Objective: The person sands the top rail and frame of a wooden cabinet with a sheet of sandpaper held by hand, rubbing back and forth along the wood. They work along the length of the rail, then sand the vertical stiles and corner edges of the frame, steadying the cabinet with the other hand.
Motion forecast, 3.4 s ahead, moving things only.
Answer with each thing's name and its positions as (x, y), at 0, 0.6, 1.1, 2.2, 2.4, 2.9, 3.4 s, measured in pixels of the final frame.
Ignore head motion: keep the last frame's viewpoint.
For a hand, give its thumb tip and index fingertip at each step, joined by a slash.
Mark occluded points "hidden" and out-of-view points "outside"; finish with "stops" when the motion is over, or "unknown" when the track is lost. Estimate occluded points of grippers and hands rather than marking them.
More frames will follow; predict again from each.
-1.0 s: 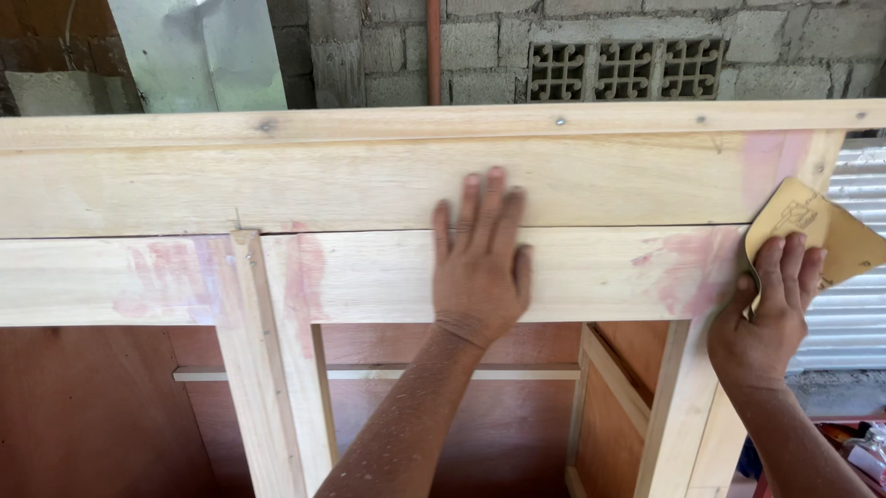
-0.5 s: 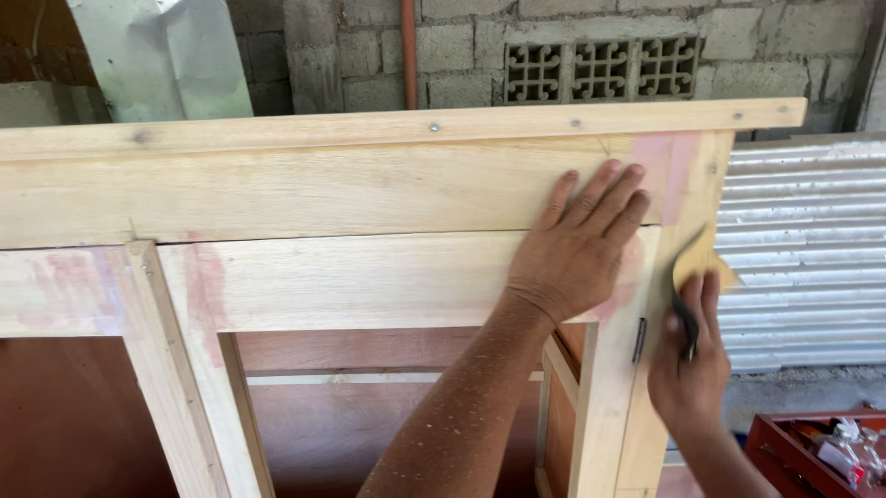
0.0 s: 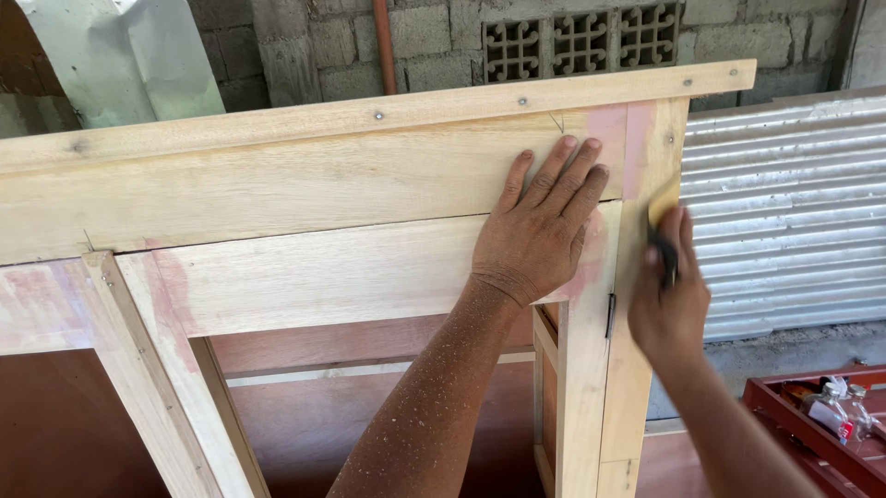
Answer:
folded yellow sandpaper sheet: (664, 228) (676, 163) (673, 166) (662, 240) (660, 224) (656, 229) (662, 337)
left hand: (585, 218)/(597, 167) (587, 223)/(597, 170) (582, 220)/(596, 169) (572, 221)/(592, 170) (572, 219)/(591, 169) (572, 219)/(591, 168) (608, 224)/(624, 163)
right hand: (654, 239)/(678, 194) (652, 213)/(667, 166) (651, 221)/(665, 172) (623, 290)/(617, 242) (629, 268)/(626, 224) (634, 267)/(644, 222) (651, 330)/(663, 291)

